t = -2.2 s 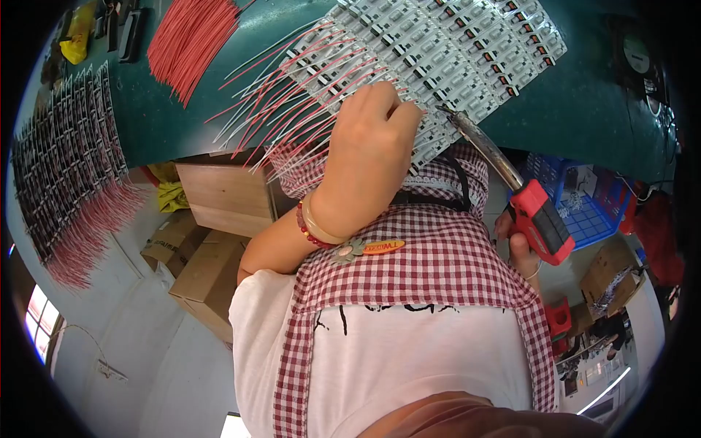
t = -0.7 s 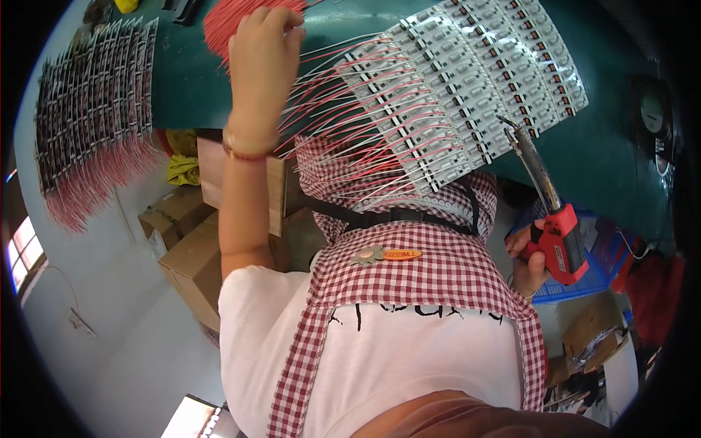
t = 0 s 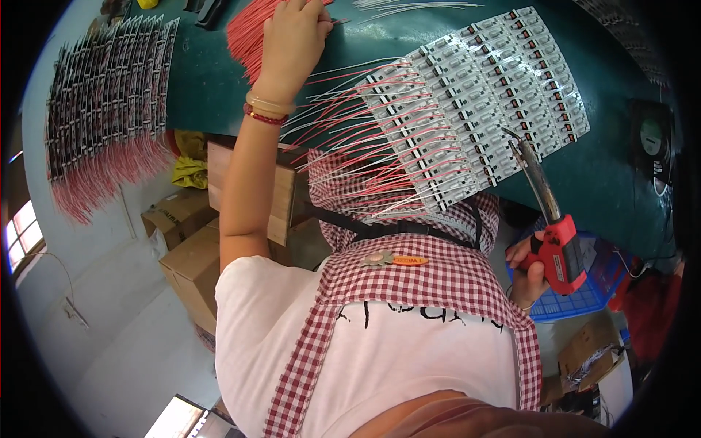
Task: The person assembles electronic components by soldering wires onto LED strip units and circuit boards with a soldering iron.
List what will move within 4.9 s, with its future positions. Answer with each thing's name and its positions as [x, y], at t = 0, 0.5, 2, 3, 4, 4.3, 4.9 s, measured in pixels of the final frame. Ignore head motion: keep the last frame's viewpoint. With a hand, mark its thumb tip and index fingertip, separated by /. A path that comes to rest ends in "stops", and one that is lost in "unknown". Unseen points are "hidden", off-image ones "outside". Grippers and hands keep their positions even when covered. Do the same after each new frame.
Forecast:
red soldering gun: [556, 234] [556, 232] [525, 263] [524, 268] [522, 268] [530, 268] [524, 247]
small bunch of red wires: [326, 21] [317, 13] [377, 170] [376, 172] [381, 169] [370, 150] [365, 138]
left hand: [328, 23]/[323, 18] [309, 2]/[309, 3] [448, 180]/[458, 177] [451, 176]/[452, 174] [456, 179]/[458, 171] [446, 172]/[448, 163] [442, 147]/[442, 141]
right hand: [539, 268]/[539, 229] [538, 265]/[538, 227] [507, 292]/[506, 257] [499, 294]/[501, 271] [499, 293]/[501, 266] [508, 294]/[512, 255] [493, 277]/[502, 242]

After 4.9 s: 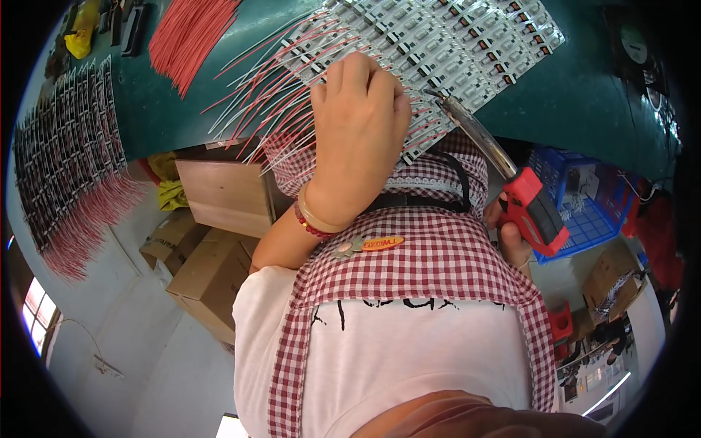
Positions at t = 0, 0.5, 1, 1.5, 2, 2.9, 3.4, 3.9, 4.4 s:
red soldering gun: [522, 192] [525, 195] [526, 205] [519, 208] [522, 207] [583, 126] [585, 53] [573, 65] [574, 82]
white LED circuit board panel: [422, 57] [422, 57] [422, 57] [422, 57] [422, 57] [422, 57] [416, 58] [401, 57] [398, 60]
small bunch of red wires: [303, 112] [304, 113] [316, 135] [324, 154] [324, 154] hidden hidden hidden hidden
left hand: [395, 98]/[393, 91] [395, 90]/[390, 86] [410, 115]/[408, 111] [414, 109]/[412, 100] [416, 109]/[412, 102] outside [324, 435]/outside [257, 139]/[232, 85] outside
right hand: [493, 232]/[496, 190] [490, 234]/[500, 190] [498, 236]/[497, 218] [492, 234]/[495, 223] [497, 234]/[499, 219] [580, 178]/[548, 128] [596, 68]/[560, 35] [577, 98]/[542, 63] [571, 121]/[540, 83]

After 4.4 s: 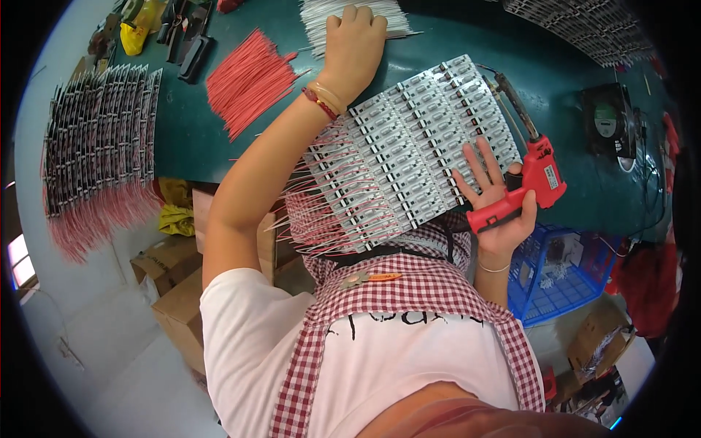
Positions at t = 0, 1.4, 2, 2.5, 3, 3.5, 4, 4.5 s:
red soldering gun: [539, 162] [549, 168] [481, 153] [477, 166] [490, 171] [481, 178] [490, 182] [486, 191]
small bunch of white wires: [356, 18] [353, 32] [308, 116] [304, 120] [302, 120] [307, 128] [304, 122] [312, 139]
left hand: [382, 35]/[376, 26] [357, 38]/[366, 39] [364, 119]/[376, 97] [362, 119]/[377, 99] [368, 122]/[375, 102] [372, 129]/[377, 110] [370, 126]/[383, 105] [379, 138]/[384, 119]
right hand: [535, 192]/[512, 165] [551, 202]/[524, 175] [469, 191]/[469, 172] [460, 204]/[464, 188] [469, 209]/[475, 182] [458, 218]/[463, 197] [469, 221]/[474, 192] [464, 227]/[470, 205]

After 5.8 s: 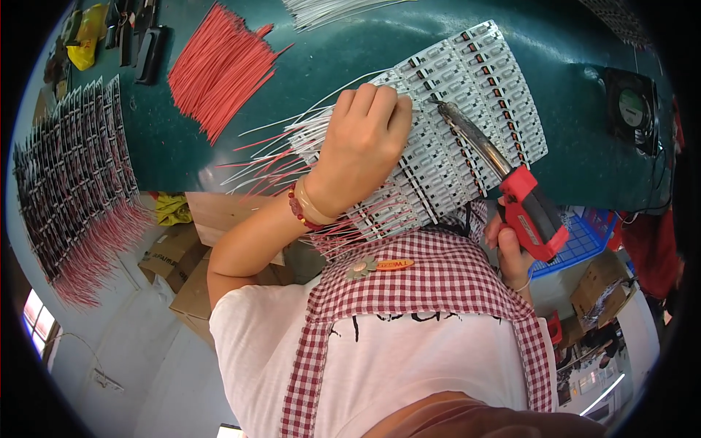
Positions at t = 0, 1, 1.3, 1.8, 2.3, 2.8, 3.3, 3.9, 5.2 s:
red soldering gun: [521, 192] [521, 194] [511, 194] [520, 198] [513, 205] [523, 211] [512, 212] [515, 218] [516, 228]
small bunch of white wires: [313, 136] [315, 140] [318, 146] [319, 145] [326, 152] [325, 151] [332, 160] [332, 163] [339, 171]
left hand: [393, 127]/[398, 105] [400, 135]/[409, 109] [402, 139]/[410, 112] [401, 137]/[405, 114] [408, 149]/[417, 125] [408, 147]/[410, 129] [414, 157]/[423, 133] [412, 155]/[419, 136] [418, 162]/[433, 141]
right hand: [501, 232]/[501, 194] [497, 234]/[501, 196] [489, 231]/[486, 219] [496, 238]/[492, 212] [491, 242]/[486, 224] [497, 248]/[502, 209] [492, 246]/[486, 234] [485, 249]/[486, 231] [488, 258]/[489, 247]

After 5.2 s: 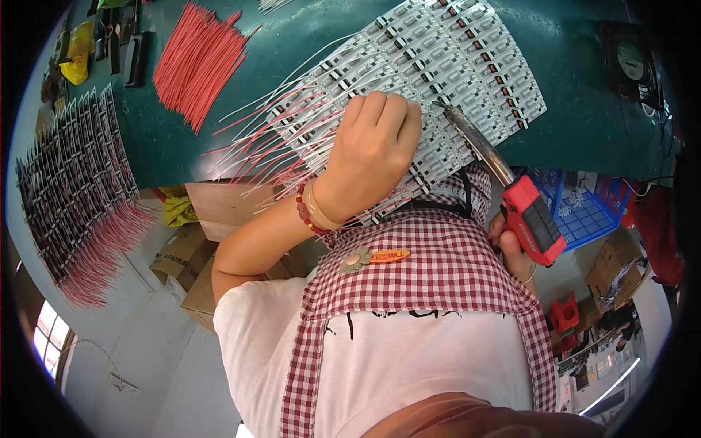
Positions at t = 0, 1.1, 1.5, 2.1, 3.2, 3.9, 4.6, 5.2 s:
red soldering gun: [521, 200] [518, 204] [524, 207] [529, 208] [517, 205] [527, 214] [520, 214] [521, 214]
small bunch of white wires: [318, 147] [323, 153] [325, 153] [326, 154] [330, 160] [334, 162] [336, 168] [337, 169]
left hand: [402, 131]/[416, 106] [406, 138]/[423, 116] [407, 138]/[425, 117] [411, 138]/[425, 118] [414, 142]/[430, 126] [416, 152]/[430, 137] [420, 149]/[435, 138] [423, 154]/[425, 146]
right hand: [492, 234]/[494, 223] [490, 239]/[492, 228] [499, 237]/[498, 226] [504, 243]/[497, 228] [495, 239]/[496, 222] [503, 247]/[499, 232] [500, 251]/[503, 212] [493, 246]/[495, 232]

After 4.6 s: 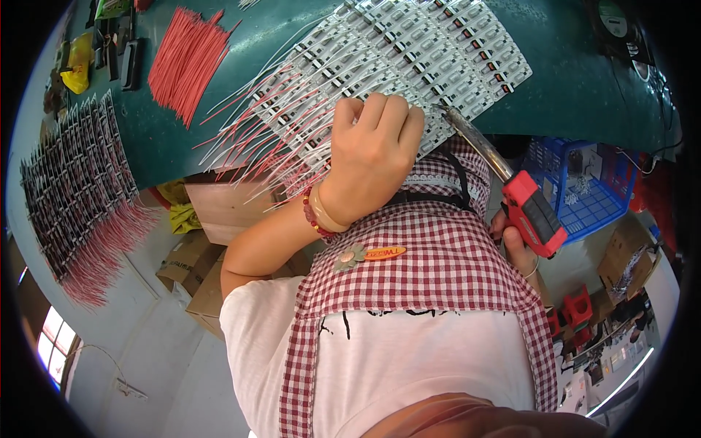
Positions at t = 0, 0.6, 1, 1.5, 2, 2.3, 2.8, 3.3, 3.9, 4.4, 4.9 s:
red soldering gun: [521, 195] [522, 195] [525, 199] [521, 198] [526, 203] [520, 204] [525, 204] [520, 208] [525, 210] [514, 207] [546, 192]
small bunch of white wires: [318, 151] [318, 153] [317, 148] [321, 151] [321, 154] [327, 160] [327, 158] [333, 164] [333, 161] stops
left hand: [403, 128]/[416, 114] [407, 132]/[407, 122] [404, 129]/[406, 122] [407, 131]/[406, 125] [407, 130]/[417, 119] [410, 134]/[423, 123] [411, 131]/[420, 122] [416, 139]/[430, 126] [415, 137]/[426, 129] [416, 137]/[424, 130] [411, 133]/[417, 128]
right hand: [502, 235]/[503, 196] [494, 231]/[496, 217] [504, 237]/[505, 194] [492, 233]/[494, 221] [504, 238]/[501, 208] [496, 238]/[496, 226] [501, 242]/[500, 208] [498, 239]/[497, 233] [499, 243]/[497, 230] [492, 238]/[492, 229] [522, 226]/[515, 187]

